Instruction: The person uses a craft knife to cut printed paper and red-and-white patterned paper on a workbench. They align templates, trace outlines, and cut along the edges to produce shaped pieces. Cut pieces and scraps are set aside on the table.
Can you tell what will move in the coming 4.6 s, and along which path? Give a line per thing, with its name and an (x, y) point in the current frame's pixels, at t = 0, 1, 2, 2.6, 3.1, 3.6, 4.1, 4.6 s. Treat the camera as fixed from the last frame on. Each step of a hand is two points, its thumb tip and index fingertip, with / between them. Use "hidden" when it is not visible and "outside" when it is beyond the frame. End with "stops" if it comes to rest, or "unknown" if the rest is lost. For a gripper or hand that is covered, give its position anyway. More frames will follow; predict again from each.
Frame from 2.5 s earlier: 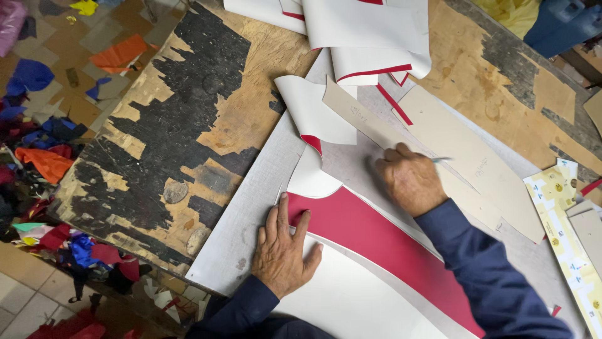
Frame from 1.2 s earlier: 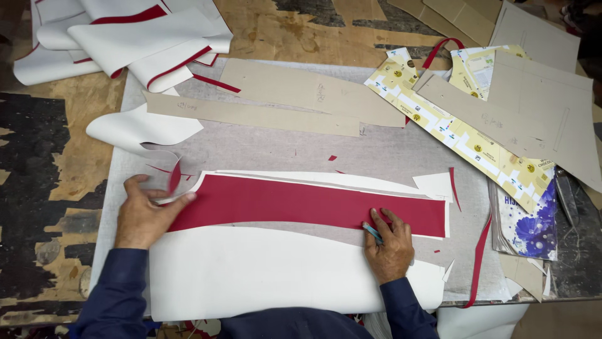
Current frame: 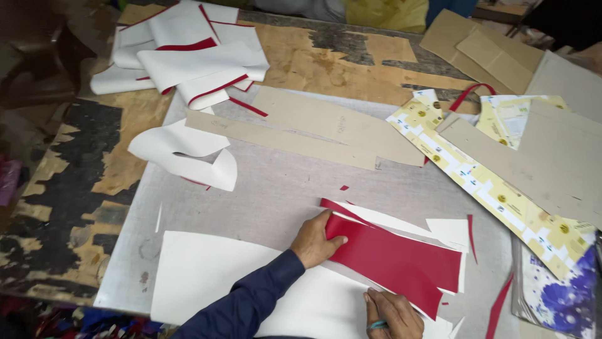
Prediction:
teal craft knife: (378, 324) (358, 212) (360, 212) (368, 265) (387, 259) (377, 243) (374, 242) (397, 239)
long red panel with white backing: (395, 259) (250, 215) (209, 56) stops
notched red-and-white offcut: (183, 153) (183, 153) (255, 184) (324, 260) (323, 232) (308, 215) (301, 216) (302, 220)
curled red-and-white strip: (372, 215) (423, 197) (398, 200) (391, 201) stops
left hand: (345, 239)/(337, 221) (221, 186)/(233, 162) (272, 216)/(268, 207) (291, 202)/(316, 226) (282, 200)/(284, 190) (286, 210)/(286, 190) (278, 218)/(277, 183) (269, 237)/(278, 192)
right hand: (367, 289)/(374, 283) (363, 209)/(364, 191) (359, 205)/(364, 205) (353, 255)/(353, 227) (372, 236)/(362, 230) (362, 238)/(366, 233) (352, 245)/(362, 242) (395, 248)/(397, 233)

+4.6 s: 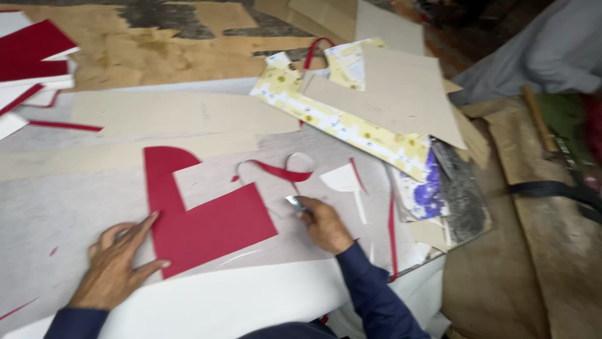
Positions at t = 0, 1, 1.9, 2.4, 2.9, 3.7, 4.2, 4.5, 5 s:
teal craft knife: (297, 204) (197, 229) (197, 228) (277, 193) (266, 213) (330, 234) (326, 132) (344, 99) (285, 76)
notched red-and-white offcut: (202, 226) (182, 217) (181, 215) (192, 220) (177, 213) (177, 207) (171, 206) stops
red rectangular piece: hidden hidden hidden hidden (214, 239) (300, 233) (226, 255) (222, 255) (213, 253)
small yellow printed template: hidden hidden hidden hidden hidden hidden (274, 74) (274, 74) (261, 62)
large yellow printed template: (343, 124) (343, 124) (343, 124) (343, 124) (343, 124) (343, 124) (358, 127) (365, 110) (357, 108)
broad grey cardboard template: (395, 94) (395, 94) (395, 94) (395, 94) (395, 94) (395, 94) (395, 94) (402, 86) (350, 84)
left hand: (168, 265)/(157, 211) (175, 278)/(155, 207) (175, 269)/(156, 210) (175, 273)/(155, 213) (174, 286)/(165, 219) (183, 242)/(175, 224) (227, 270)/(221, 237) (213, 272)/(208, 241) (179, 229)/(148, 179)
right hand: (298, 213)/(295, 199) (184, 238)/(164, 240) (183, 239)/(164, 236) (275, 198)/(256, 197) (251, 230)/(262, 213) (314, 242)/(319, 241) (319, 148)/(330, 116) (339, 97)/(341, 90) (267, 82)/(293, 75)

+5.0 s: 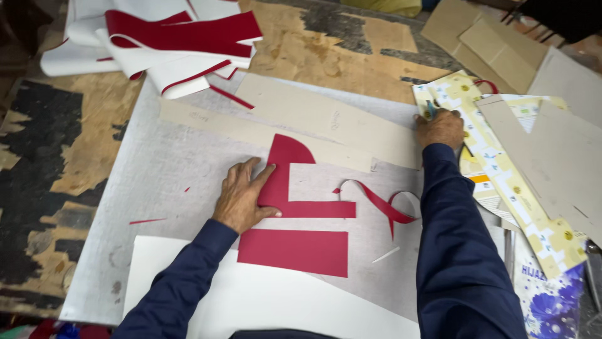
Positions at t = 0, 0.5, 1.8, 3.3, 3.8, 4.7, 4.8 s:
teal craft knife: (431, 111) (423, 112) (328, 272) (345, 260) (389, 234) (418, 242) (427, 246)
notched red-and-white offcut: (278, 193) (280, 190) (245, 167) stops
red rectangular piece: (293, 251) (293, 251) (294, 256) (314, 237) (312, 241) stops
small yellow printed template: (425, 99) (414, 98) (283, 249) (305, 240) (311, 238) stops
left hand: (276, 216)/(271, 164) (265, 178)/(270, 153) (255, 258)/(249, 229) (274, 252)/(278, 224) (286, 246)/(293, 230) (293, 243)/(300, 238) (297, 245)/(300, 234)
right hand: (408, 112)/(439, 113) (418, 115)/(432, 113) (316, 267)/(327, 249) (341, 256)/(343, 242) (368, 243)/(382, 226) (408, 238)/(400, 231) (406, 237)/(400, 227)

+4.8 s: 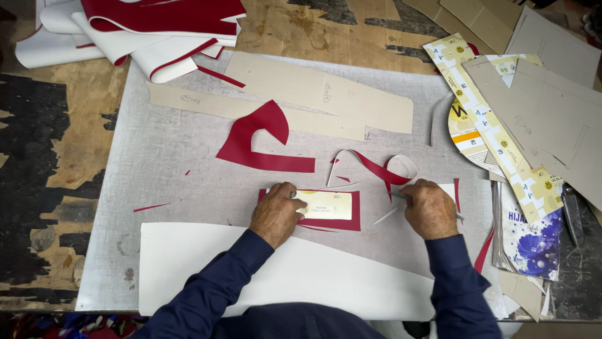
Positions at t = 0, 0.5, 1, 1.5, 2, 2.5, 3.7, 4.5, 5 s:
teal craft knife: (423, 203) (395, 165) (253, 150) (378, 208) (407, 266) (405, 175) (393, 196) (395, 195) (385, 225)
notched red-and-white offcut: (242, 144) (242, 144) (262, 126) (328, 203) (335, 203) (354, 148) (330, 204) stops
red rectangular piece: (312, 211) (294, 192) (190, 131) stops
small yellow printed template: (317, 205) (291, 182) (181, 129) (181, 129) (181, 129) (181, 129) (183, 126) (173, 131) (315, 212)
curled red-and-white strip: (379, 171) (368, 162) (288, 136) (364, 190) (350, 199) hidden hidden hidden hidden
left hand: (301, 216)/(302, 206) (276, 206)/(274, 184) (239, 164)/(239, 145) (329, 216)/(308, 180) (330, 174)/(322, 173) (318, 144)/(315, 143) (187, 161)/(161, 143) (191, 160)/(144, 140) (282, 226)/(290, 203)
right hand: (403, 197)/(397, 189) (375, 171)/(390, 160) (242, 166)/(256, 135) (359, 212)/(366, 194) (383, 274)/(396, 265) (391, 148)/(391, 145) (382, 196)/(382, 198) (382, 196)/(383, 200) (359, 221)/(370, 204)

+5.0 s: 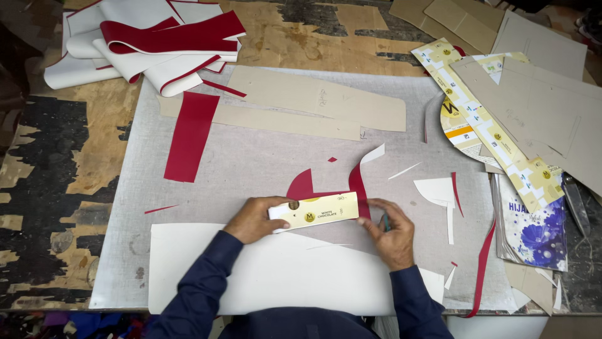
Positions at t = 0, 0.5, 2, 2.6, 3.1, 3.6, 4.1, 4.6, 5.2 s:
teal craft knife: (386, 222) (370, 227) (371, 200) (311, 175) (446, 176) (438, 180) (369, 166) (440, 227) (479, 258)
notched red-and-white offcut: (329, 193) (327, 192) (333, 190) (298, 170) (419, 172) (431, 169) (366, 163) (432, 213) (476, 226)
small yellow printed template: (315, 211) (328, 208) (327, 207) (327, 208) (335, 208) (290, 152) (206, 130) stops
wide beige cardboard template: (318, 97) (318, 97) (318, 97) (318, 97) (318, 97) (318, 97) (318, 97) (290, 115) (290, 110)
white quarter-round scrap: (435, 192) (435, 192) (435, 192) (435, 192) (435, 192) (425, 161) (423, 183) (420, 206) hidden
narrow red-and-white ribbon scrap: (425, 121) (425, 121) (425, 121) (425, 121) (425, 121) (428, 132) (389, 119) (405, 130) (407, 134)
left hand: (285, 227)/(292, 205) (302, 226)/(290, 208) (298, 228)/(313, 215) (300, 225)/(312, 213) (318, 218)/(320, 192) (282, 170)/(281, 147) (250, 198)/(235, 175) (317, 165)/(321, 150) (405, 173)/(411, 173)
right hand: (360, 220)/(371, 203) (357, 223)/(364, 211) (370, 203)/(356, 196) (303, 189)/(305, 173) (431, 184)/(447, 159) (419, 174)/(431, 167) (368, 170)/(369, 159) (423, 220)/(427, 215) (475, 265)/(483, 254)

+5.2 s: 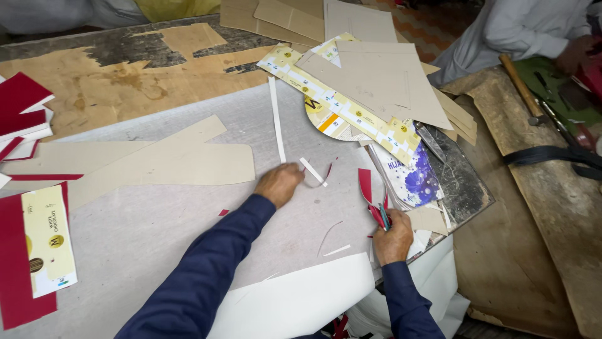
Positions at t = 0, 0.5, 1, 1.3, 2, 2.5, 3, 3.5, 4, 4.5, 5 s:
teal craft knife: (384, 218) (401, 271) (382, 251) (372, 252) (340, 180) (155, 150) (224, 130) (288, 291) (325, 210) (326, 165) (294, 190)
notched red-and-white offcut: (369, 196) (375, 249) hidden hidden hidden hidden hidden hidden hidden hidden hidden
long narrow template, beige with printed side: (127, 168) (127, 168) (127, 168) (127, 168) (127, 168) (81, 183) (158, 170) (209, 296) (209, 292) (210, 275) (212, 269)
large white sheet: (287, 301) (287, 301) (287, 301) (235, 321) (243, 278) (214, 292) (229, 281) (235, 306) stops
narrow red-and-white ribbon scrap: (281, 141) (233, 131) (233, 131) (233, 131) (233, 131) (233, 131) (233, 131) (289, 182) (299, 172) (337, 96) (337, 96)
left hand: (297, 176)/(302, 172) (343, 317)/(345, 299) unknown
right hand: (383, 224)/(385, 213) (380, 260)/(383, 245) (360, 267)/(370, 246) (354, 262)/(365, 251) (333, 185)/(337, 178) (149, 169)/(129, 139) (224, 140)/(220, 132) (290, 268)/(272, 266) (313, 218)/(324, 197) (318, 166)/(314, 156) (298, 190)/(290, 185)

